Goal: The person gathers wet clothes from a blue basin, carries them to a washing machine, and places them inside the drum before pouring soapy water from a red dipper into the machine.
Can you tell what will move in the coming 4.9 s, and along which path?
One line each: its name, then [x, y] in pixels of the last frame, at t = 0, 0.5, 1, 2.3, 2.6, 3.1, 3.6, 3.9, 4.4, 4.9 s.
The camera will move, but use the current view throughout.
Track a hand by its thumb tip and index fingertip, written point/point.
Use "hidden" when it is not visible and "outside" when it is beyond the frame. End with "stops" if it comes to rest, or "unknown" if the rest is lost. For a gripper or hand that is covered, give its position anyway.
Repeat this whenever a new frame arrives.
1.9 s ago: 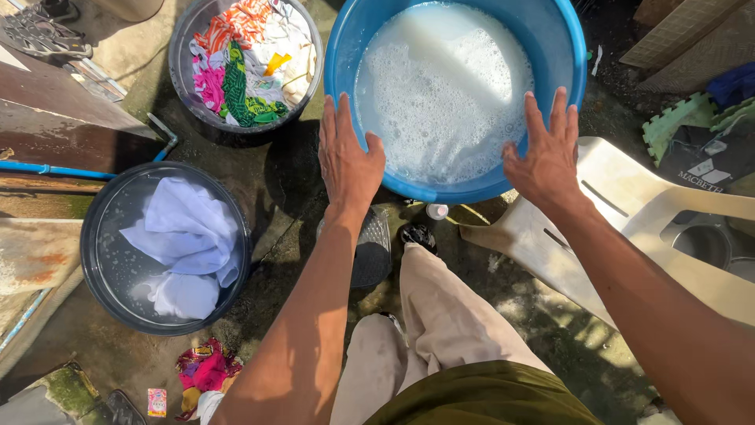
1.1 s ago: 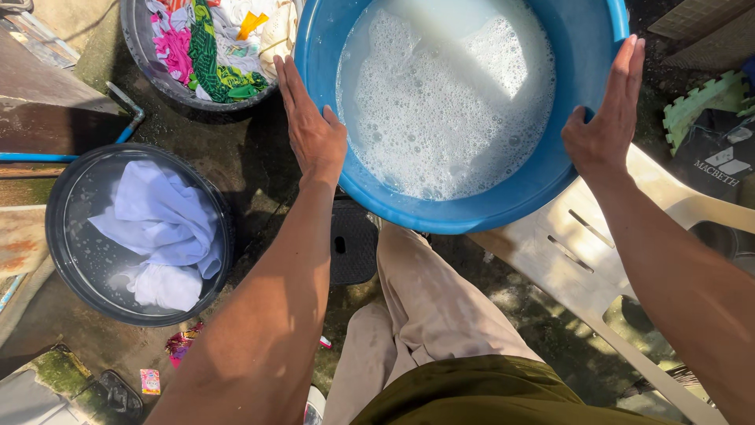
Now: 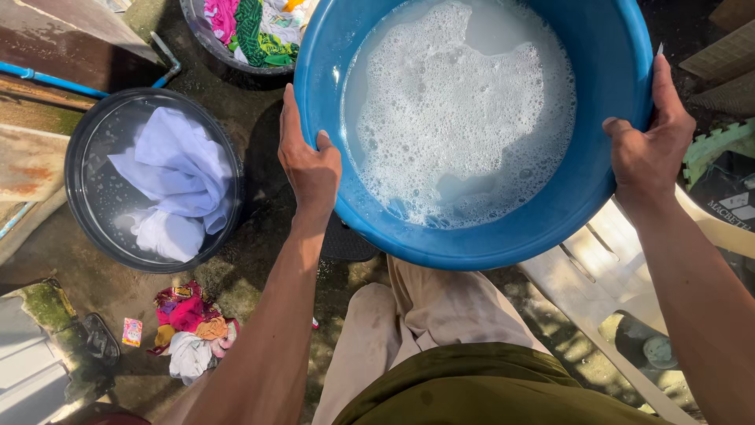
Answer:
blue plastic basin: [470, 106] [319, 282] outside outside outside outside outside outside outside outside
left hand: [320, 135]/[289, 83] [228, 328]/[157, 308] outside outside outside outside outside outside outside outside
right hand: [617, 124]/[657, 62] [526, 164]/[536, 69] [301, 329]/[242, 260] outside outside outside outside outside outside outside

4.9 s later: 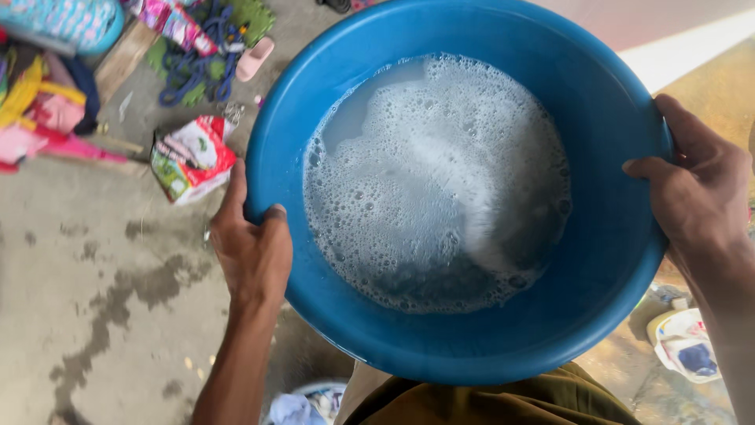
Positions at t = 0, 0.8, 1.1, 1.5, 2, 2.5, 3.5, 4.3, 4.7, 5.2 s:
blue plastic basin: [455, 187] outside outside outside outside outside outside outside outside outside
left hand: [274, 208]/[235, 156] outside outside outside outside outside outside outside outside outside
right hand: [634, 168]/[661, 102] outside outside outside outside outside outside outside outside outside

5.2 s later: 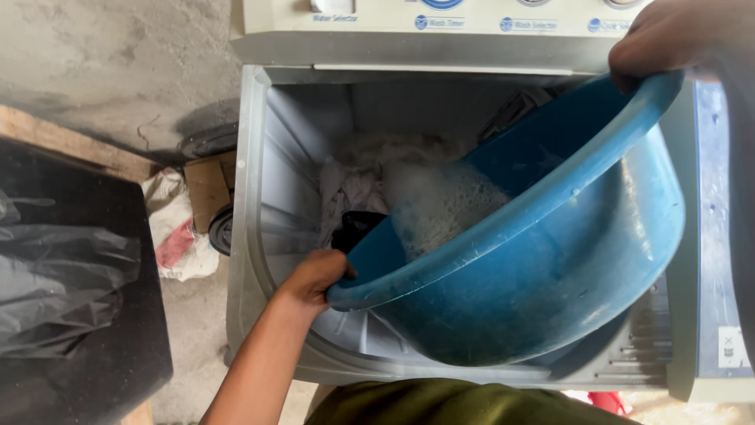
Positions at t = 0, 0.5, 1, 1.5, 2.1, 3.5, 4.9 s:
blue plastic basin: [517, 227] [545, 203] [545, 181] [558, 208] [497, 247] outside outside
left hand: [352, 267]/[357, 264] [388, 287]/[389, 291] [405, 279]/[413, 283] [380, 280]/[387, 282] [280, 260]/[257, 210] outside/[705, 373] outside
right hand: [622, 76]/[627, 83] [627, 46]/[629, 44] [625, 44]/[620, 34] [637, 50]/[625, 27] [688, 183]/[698, 119] outside outside

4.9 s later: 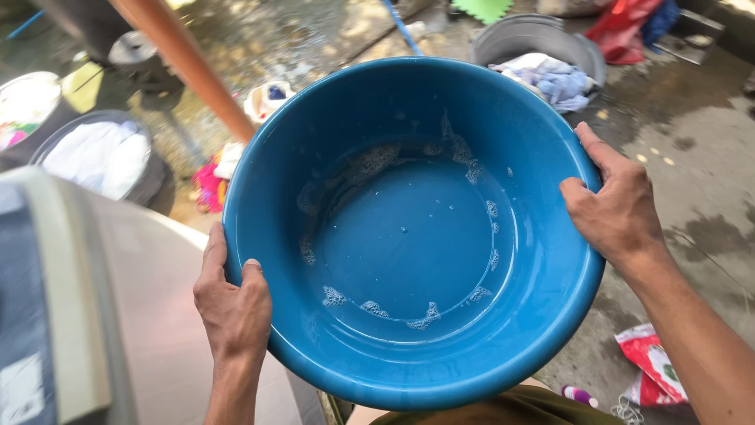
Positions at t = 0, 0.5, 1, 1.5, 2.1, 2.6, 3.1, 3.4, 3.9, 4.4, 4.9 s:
blue plastic basin: [413, 234] [495, 207] [522, 163] [515, 82] [469, 8] outside outside outside outside outside outside
left hand: [253, 267]/[214, 229] [339, 189]/[315, 145] [381, 133]/[364, 93] [383, 76]/[363, 44] [352, 30]/[325, 8] outside outside outside outside outside outside
right hand: [574, 178]/[585, 122] [675, 198]/[700, 149] [695, 175]/[725, 137] [668, 65]/[690, 32] outside outside outside outside outside outside outside

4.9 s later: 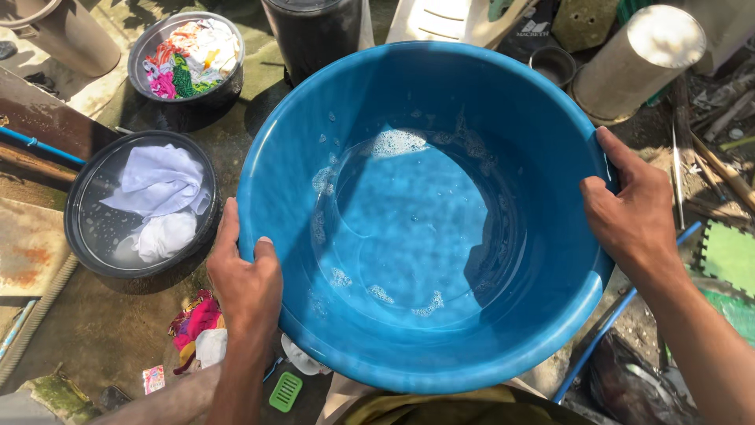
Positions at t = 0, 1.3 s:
blue plastic basin: [425, 217] outside
left hand: [262, 241]/[229, 202] outside
right hand: [594, 184]/[603, 129] outside

